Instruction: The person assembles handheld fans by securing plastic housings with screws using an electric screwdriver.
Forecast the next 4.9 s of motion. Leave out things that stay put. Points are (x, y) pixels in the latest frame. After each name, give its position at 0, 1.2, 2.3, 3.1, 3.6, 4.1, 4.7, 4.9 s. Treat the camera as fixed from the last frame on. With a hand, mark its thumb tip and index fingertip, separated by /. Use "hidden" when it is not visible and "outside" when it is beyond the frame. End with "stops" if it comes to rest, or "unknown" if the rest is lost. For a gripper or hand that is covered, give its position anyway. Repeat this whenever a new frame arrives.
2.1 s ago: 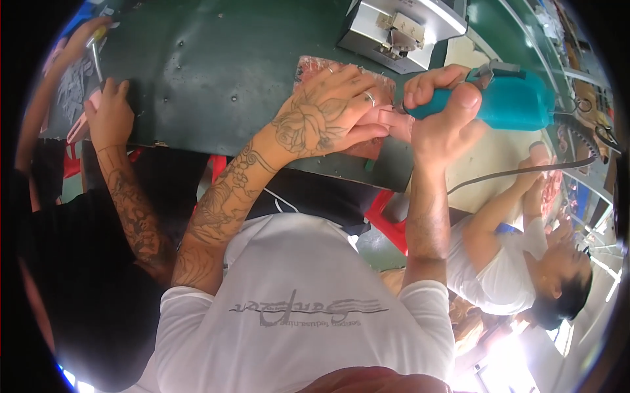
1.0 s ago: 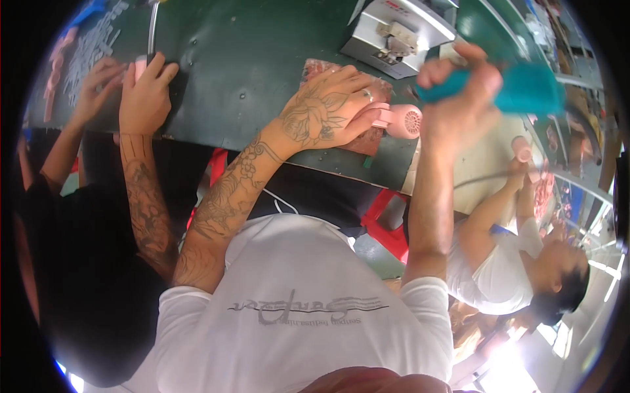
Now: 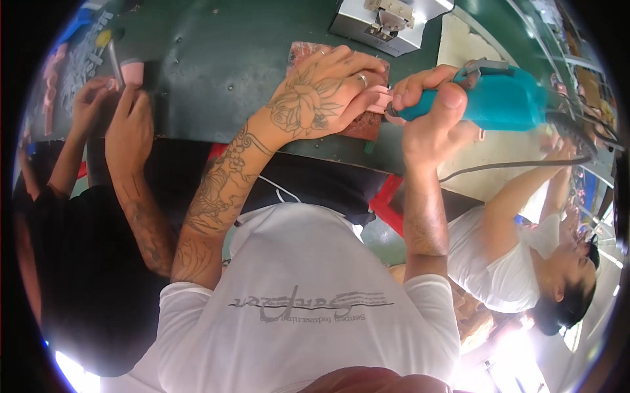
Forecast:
teal electric screwdriver: (477, 100) (489, 223) (505, 106) (501, 106) (513, 108) (476, 8) (492, 64) (484, 62)
pink handheld fan: (382, 100) (182, 17) stops
pink handheld fan: hidden (478, 88) (394, 114) (392, 112) (398, 106) (391, 94) stops
left hand: (375, 99)/(377, 86) (471, 130)/(477, 121) (383, 117)/(381, 98) (376, 115)/(365, 102) (381, 107)/(377, 92) (382, 109)/(376, 80) (378, 109)/(368, 80) (378, 108)/(370, 80)
right hand: (452, 88)/(429, 79) (477, 231)/(466, 183) (506, 107)/(451, 49) (484, 103)/(441, 49) (518, 102)/(455, 34) outside (464, 38)/(434, 32) (456, 40)/(428, 40)

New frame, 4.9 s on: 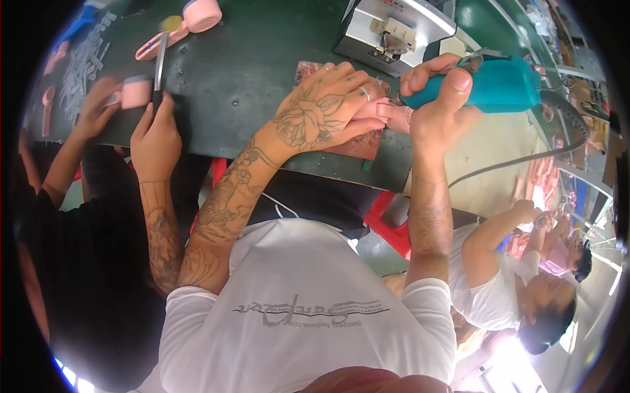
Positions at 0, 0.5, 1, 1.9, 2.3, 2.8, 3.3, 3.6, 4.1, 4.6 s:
teal electric screwdriver: (482, 86) (477, 64) (473, 24) (481, 117) (481, 105) (527, 94) (489, 67) (482, 76) (481, 88) (486, 83)
pink handheld fan: (388, 113) (389, 114) (388, 113) (384, 112) (381, 109) (300, 64) (187, 30) stops
left hand: (377, 126)/(370, 98) (376, 127)/(376, 95) (362, 125)/(377, 96) (367, 109)/(379, 95) (370, 108)/(377, 94) (268, 73)/(276, 52) outside outside outside outside
right hand: (459, 67)/(430, 63) (453, 44)/(422, 47) (448, 6)/(423, 10) (461, 104)/(432, 88) (446, 93)/(420, 89) (528, 74)/(508, 61) (464, 47)/(472, 44) (455, 54)/(466, 47) (446, 56)/(458, 47) (451, 55)/(459, 47)

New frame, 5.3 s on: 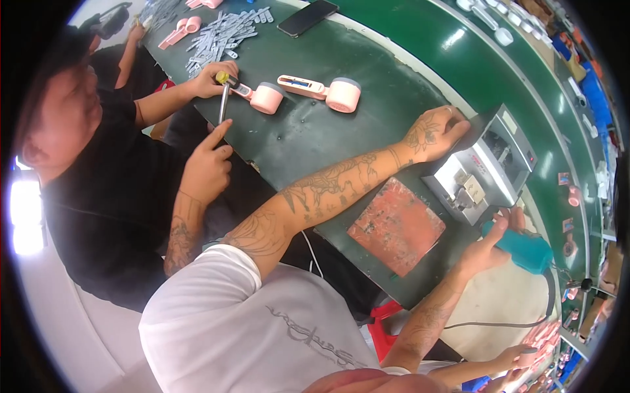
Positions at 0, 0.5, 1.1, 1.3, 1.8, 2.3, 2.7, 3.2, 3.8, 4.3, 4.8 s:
teal electric screwdriver: (520, 247) (519, 249) (516, 249) (512, 256) (519, 234) (473, 347) (465, 344) (521, 304) (522, 219) (510, 265) (504, 257)
pink handheld fan: hidden hidden hidden hidden (499, 299) (502, 284) (476, 294) (427, 260) (431, 247) stops
left hand: (468, 127)/(462, 124) (463, 125)/(459, 124) (455, 122)/(457, 118) (456, 123)/(456, 118) (453, 97)/(452, 87) (491, 304)/(490, 285) (469, 286)/(472, 275) (419, 252)/(431, 236) (421, 253)/(430, 225) stops
right hand: (506, 218)/(518, 209) (502, 219)/(516, 208) (501, 218)/(518, 209) (500, 231)/(518, 213) (504, 217)/(519, 215) (468, 327)/(482, 321) (454, 326)/(473, 318) (521, 302)/(512, 249) (511, 196)/(491, 191) (501, 242)/(490, 226) (493, 235)/(472, 232)

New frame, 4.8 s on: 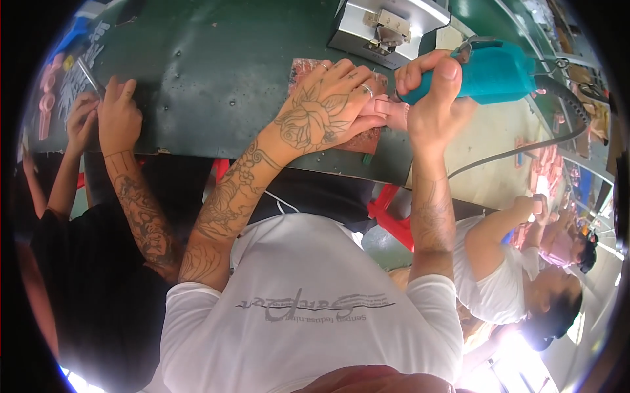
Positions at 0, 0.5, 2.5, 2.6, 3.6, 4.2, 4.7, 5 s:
teal electric screwdriver: (475, 76) (471, 21) (515, 75) (506, 77) (518, 141) (491, 225) (478, 244) (500, 250)
pink handheld fan: (386, 109) (384, 111) (398, 135) (394, 135) (381, 112) (400, 132) (398, 135) (401, 126)
left hand: (378, 123)/(369, 89) (375, 116)/(380, 87) (366, 139)/(378, 119) (364, 139)/(376, 121) (359, 124)/(359, 111) (390, 147)/(394, 143) (388, 156)/(391, 143) (372, 150)/(382, 116)
right hand: (447, 54)/(419, 69) outside (509, 55)/(498, 45) (498, 58)/(488, 47) (544, 159)/(521, 98) (499, 294)/(506, 193) (474, 312)/(483, 218) (513, 314)/(537, 248)

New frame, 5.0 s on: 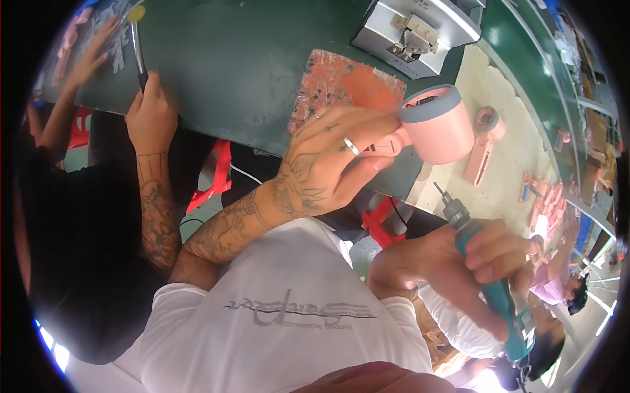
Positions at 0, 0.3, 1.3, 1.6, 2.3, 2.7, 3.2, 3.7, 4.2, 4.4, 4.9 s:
teal electric screwdriver: (492, 280) (496, 255) (483, 255) (490, 225) (506, 163) (507, 163) (536, 113) (502, 35) (511, 100) (507, 103) (497, 100)
pink handheld fan: (413, 133) (306, 52) (136, 51) stops
pink handheld fan: (485, 140) (485, 140) (487, 147) (429, 146) (399, 143) (400, 145) (407, 135) (401, 117) stops
left hand: (379, 155)/(396, 121) (273, 57)/(288, 40) (469, 145)/(463, 131) (403, 141)/(411, 127) (384, 139)/(386, 116) (385, 141)/(382, 120) (390, 127)/(391, 108) (393, 129)/(391, 99) stops
right hand: (494, 348)/(532, 283) (500, 297)/(510, 222) (465, 257)/(463, 209) (491, 244)/(469, 167) (513, 181)/(476, 92) (505, 177)/(469, 88) (560, 116)/(502, 43) (474, 11)/(440, 20) (498, 78)/(465, 58) (493, 87)/(460, 65) (475, 78)/(446, 76)

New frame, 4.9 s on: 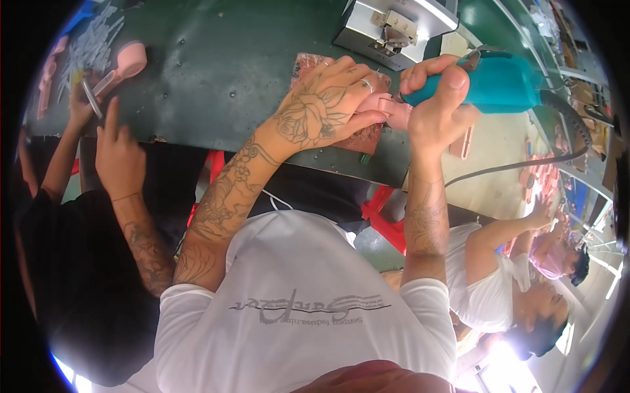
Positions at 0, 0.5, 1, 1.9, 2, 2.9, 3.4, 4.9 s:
teal electric screwdriver: (479, 84) (477, 28) (501, 103) (483, 116) (477, 116) (487, 220) (477, 205) (495, 95)
pink handheld fan: (386, 109) (383, 112) (388, 111) (389, 107) (384, 108) (136, 35) stops
pink handheld fan: (464, 140) (464, 140) (464, 140) (464, 140) (464, 140) (478, 118) (471, 125) (389, 113)
left hand: (378, 120)/(372, 90) (374, 115)/(376, 93) (373, 111)/(377, 94) (372, 107)/(379, 93) (372, 109)/(376, 95) (473, 138)/(457, 118) (451, 124)/(450, 115) (378, 121)/(378, 94)
right hand: (456, 67)/(428, 66) (459, 5)/(436, 0) (499, 91)/(450, 58) (458, 107)/(427, 93) (453, 108)/(426, 90) (480, 239)/(455, 177) (468, 224)/(448, 167) (483, 80)/(444, 55)

